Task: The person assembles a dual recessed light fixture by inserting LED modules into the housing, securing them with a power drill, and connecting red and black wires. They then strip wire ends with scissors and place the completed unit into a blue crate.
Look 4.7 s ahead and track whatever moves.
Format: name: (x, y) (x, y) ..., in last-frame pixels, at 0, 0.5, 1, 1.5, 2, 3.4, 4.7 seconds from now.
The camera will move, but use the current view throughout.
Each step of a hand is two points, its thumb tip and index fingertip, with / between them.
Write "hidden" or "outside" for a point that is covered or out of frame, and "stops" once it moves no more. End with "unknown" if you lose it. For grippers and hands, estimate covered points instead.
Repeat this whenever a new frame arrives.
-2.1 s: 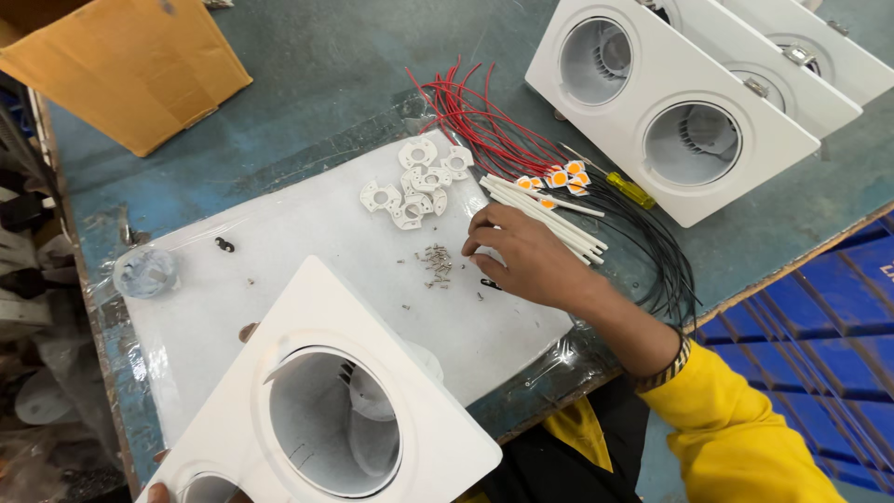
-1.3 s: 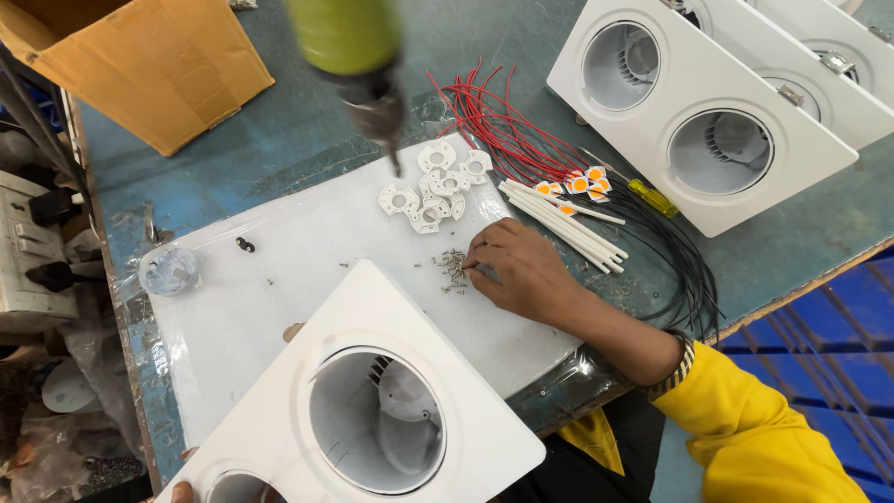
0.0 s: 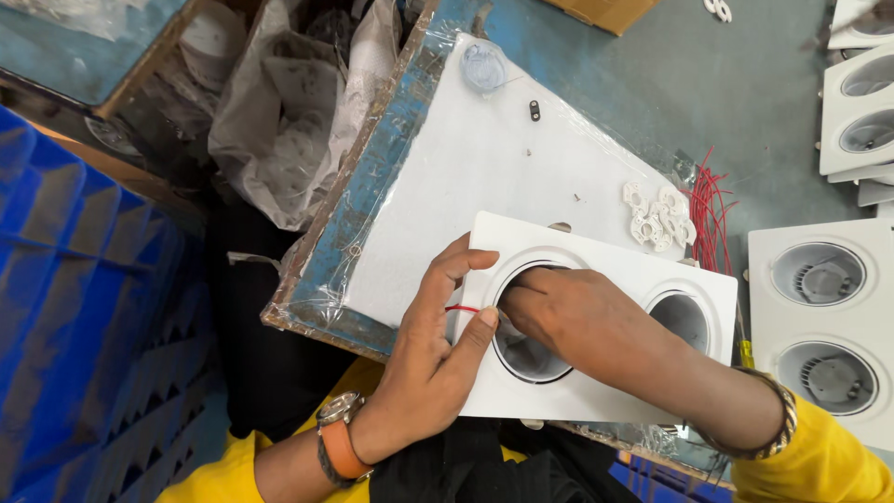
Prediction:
white dual light housing: (608, 324) (616, 325) (617, 322) (610, 324) (610, 325) (633, 315) (628, 323)
green electric screwdriver: hidden (871, 186) (834, 124) (724, 271) (718, 272) (768, 231) (806, 236)
LED module with red and black wires: (536, 311) (514, 307) (515, 308) (514, 305) (513, 306) (539, 295) (552, 307)
left hand: (492, 316)/(489, 257) (498, 312)/(512, 283) (501, 305)/(520, 289) (501, 303)/(528, 286) (502, 303)/(526, 278) (542, 339)/(535, 293) (574, 454)/(479, 343)
right hand: (516, 325)/(517, 309) (639, 334)/(614, 291) (883, 330)/(800, 251) outside/(773, 245) outside/(743, 246) outside/(794, 167) outside

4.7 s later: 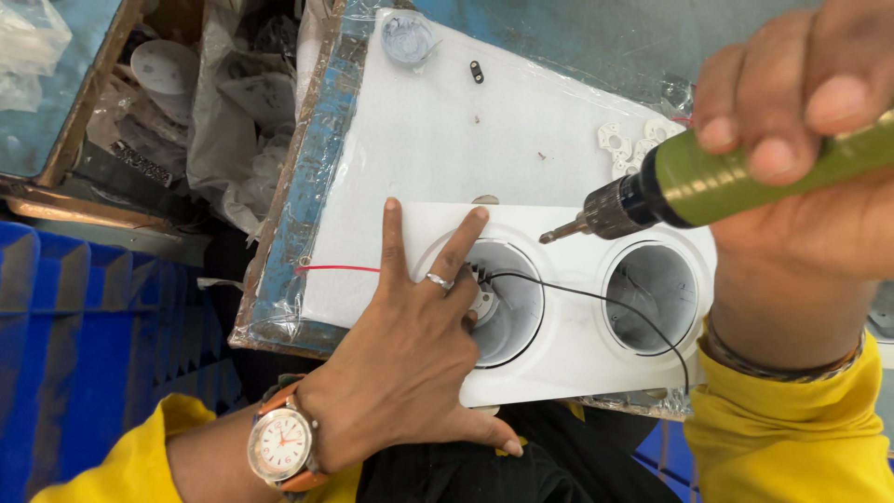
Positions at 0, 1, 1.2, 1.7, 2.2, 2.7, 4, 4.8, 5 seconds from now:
white dual light housing: (573, 302) (455, 274) (409, 287) stops
green electric screwdriver: (761, 165) hidden hidden outside stops
LED module with red and black wires: (482, 300) (437, 234) (431, 283) hidden hidden hidden hidden hidden (366, 345)
LED module with red and black wires: hidden hidden hidden hidden (768, 226) (848, 251) (687, 161) (695, 122) (654, 64)
white wire sleeve: hidden hidden hidden hidden hidden (729, 250) (707, 250) stops
left hand: (513, 459)/(414, 351) (340, 225)/(286, 87) (434, 150)/outside (710, 195)/(747, 137) (679, 213)/(702, 177) (739, 221)/(807, 182) (709, 161)/(688, 155) (710, 107)/(664, 115) (641, 52)/(599, 69)
right hand: (864, 140)/outside (675, 285)/(730, 212) (632, 303)/(660, 227) (788, 246)/(792, 240) (759, 237)/(760, 246) (847, 248)/(852, 245) (684, 123)/(670, 116) (748, 85)/(720, 64) (698, 77)/outside

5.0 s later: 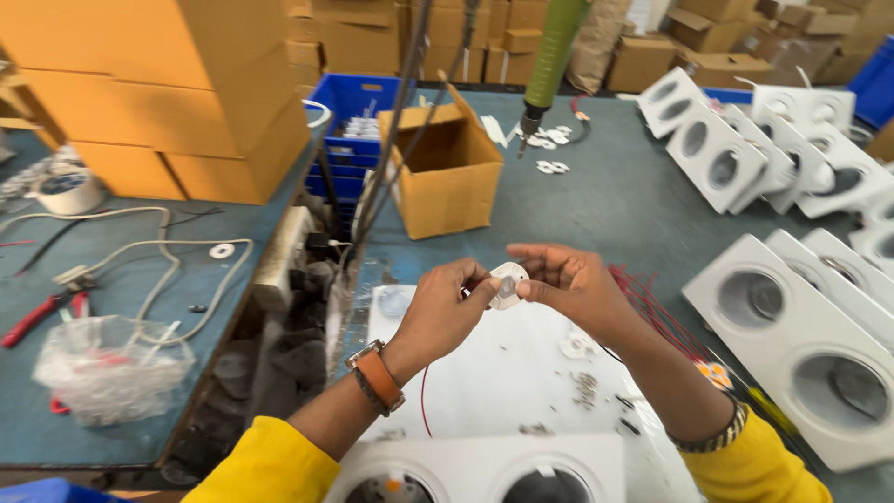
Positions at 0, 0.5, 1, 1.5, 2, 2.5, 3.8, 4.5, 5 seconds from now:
LED module with red and black wires: (507, 285) (367, 244) (328, 267) (320, 267) (324, 269) (327, 271) (331, 272) (352, 269) (354, 271)
small white paste applicator stick: hidden hidden (376, 288) (372, 289) (362, 281) (368, 286) (375, 275) (361, 266) (358, 267)
left hand: (496, 283)/(487, 293) (357, 248)/(362, 254) (325, 274)/(333, 284) (316, 273)/(324, 285) (321, 275)/(327, 286) (324, 277)/(329, 288) (328, 277)/(335, 284) (347, 278)/(355, 277) (347, 279)/(355, 280)
right hand: (524, 286)/(513, 257) (380, 238)/(378, 216) (376, 294)/(375, 287) (380, 282)/(379, 283) (367, 277)/(365, 276) (372, 285)/(368, 282) (387, 271)/(388, 276) (376, 264)/(371, 259) (373, 267)/(367, 260)

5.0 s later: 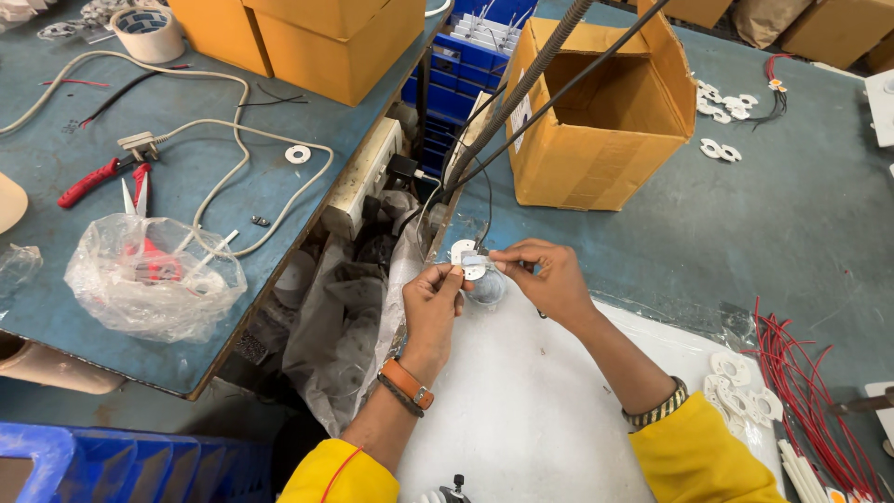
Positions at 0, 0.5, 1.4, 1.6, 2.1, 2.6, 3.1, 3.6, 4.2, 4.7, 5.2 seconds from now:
LED module with red and black wires: (469, 260) (470, 261) (457, 257) (446, 256) (447, 257) (447, 258) (450, 256) stops
small white paste applicator stick: (479, 260) (484, 260) (498, 244) (503, 264) (481, 280) (501, 277) (484, 266) (486, 267) (492, 274) (497, 277) (504, 289)
left hand: (460, 268)/(468, 271) (459, 268)/(468, 269) (448, 267)/(456, 267) (439, 265)/(446, 267) (440, 267)/(447, 269) (440, 267)/(448, 268) (444, 265)/(451, 268) (446, 263)/(453, 265) stops
right hand: (498, 265)/(493, 253) (504, 266)/(493, 255) (521, 253)/(516, 250) (513, 261)/(519, 258) (489, 282)/(485, 274) (512, 274)/(509, 268) (518, 281)/(505, 277) (510, 283)/(500, 281) (512, 271)/(497, 265) (512, 268)/(501, 268) (523, 279)/(510, 278)

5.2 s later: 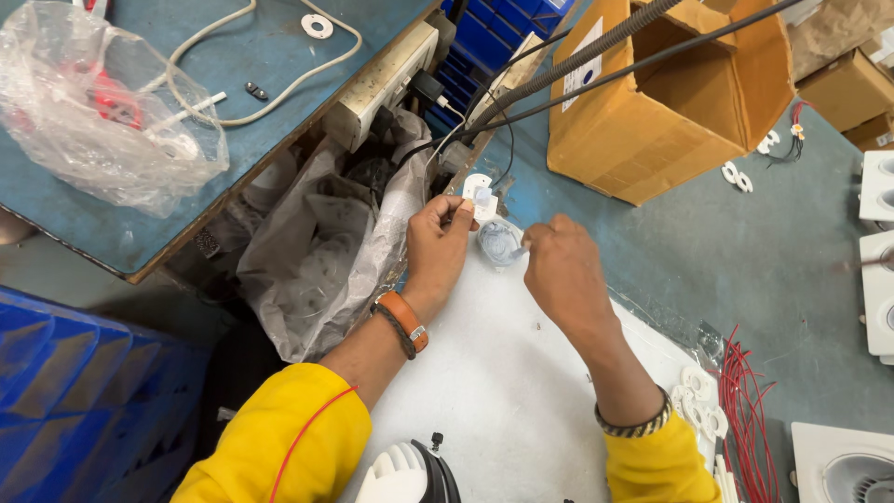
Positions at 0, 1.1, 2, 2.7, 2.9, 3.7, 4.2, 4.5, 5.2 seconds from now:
white dual light housing: (440, 482) (440, 482) (440, 482) (440, 482) (440, 482) (440, 482) (440, 482) outside outside
LED module with red and black wires: (479, 197) (480, 198) (492, 212) (493, 214) (494, 214) (488, 208) (481, 203) (429, 181) (497, 373)
small white paste applicator stick: (518, 251) (513, 252) (510, 212) (509, 213) (510, 212) (518, 251) hidden hidden hidden
left hand: (470, 205)/(477, 208) (470, 207)/(478, 212) (481, 214)/(488, 225) (483, 215)/(488, 225) (482, 215)/(486, 226) (477, 210)/(479, 219) (469, 207)/(472, 213) (404, 204)/(410, 210) (469, 378)/(476, 381)
right hand: (542, 247)/(528, 242) (528, 247)/(522, 246) (531, 222)/(525, 208) (537, 223)/(529, 207) (544, 222)/(533, 208) (530, 252)/(533, 248) (577, 342)/(564, 281) outside outside

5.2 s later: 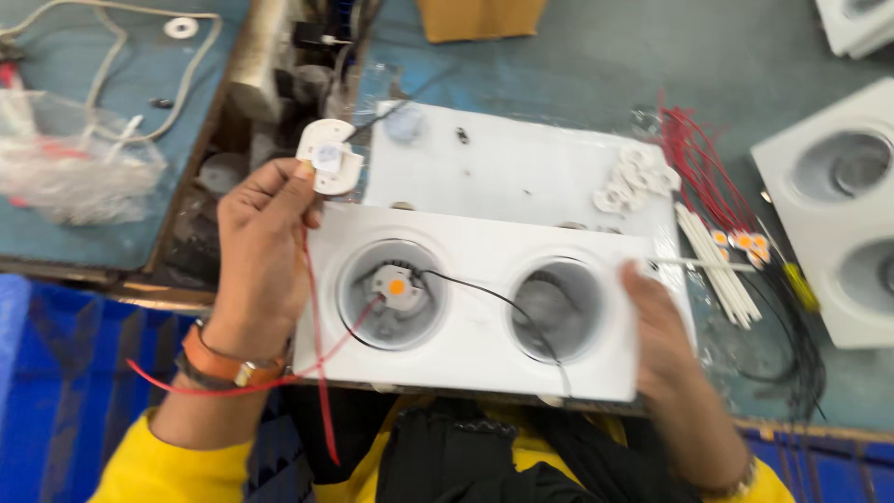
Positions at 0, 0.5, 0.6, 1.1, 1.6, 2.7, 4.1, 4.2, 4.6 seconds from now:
white dual light housing: (472, 303) (470, 260) (474, 270) stops
LED module with red and black wires: (397, 288) (399, 246) (400, 255) stops
LED module with red and black wires: (328, 156) (586, 214) (571, 218) (569, 238) (574, 240) hidden (557, 262) (554, 261) (547, 271)
left hand: (304, 168)/(313, 169) (579, 204)/(570, 212) (553, 216)/(545, 226) (554, 236)/(548, 246) (555, 241)/(558, 242) (578, 395)/(504, 311) (595, 370)/(562, 273) (596, 369)/(562, 275) (603, 366)/(565, 276)
right hand: (628, 259)/(583, 255) (668, 249)/(650, 216) (775, 261)/(798, 223) (599, 259)/(592, 214) (596, 254)/(577, 241) (594, 293)/(599, 287) (789, 266)/(805, 238) (780, 266)/(790, 243) (678, 259)/(679, 250)

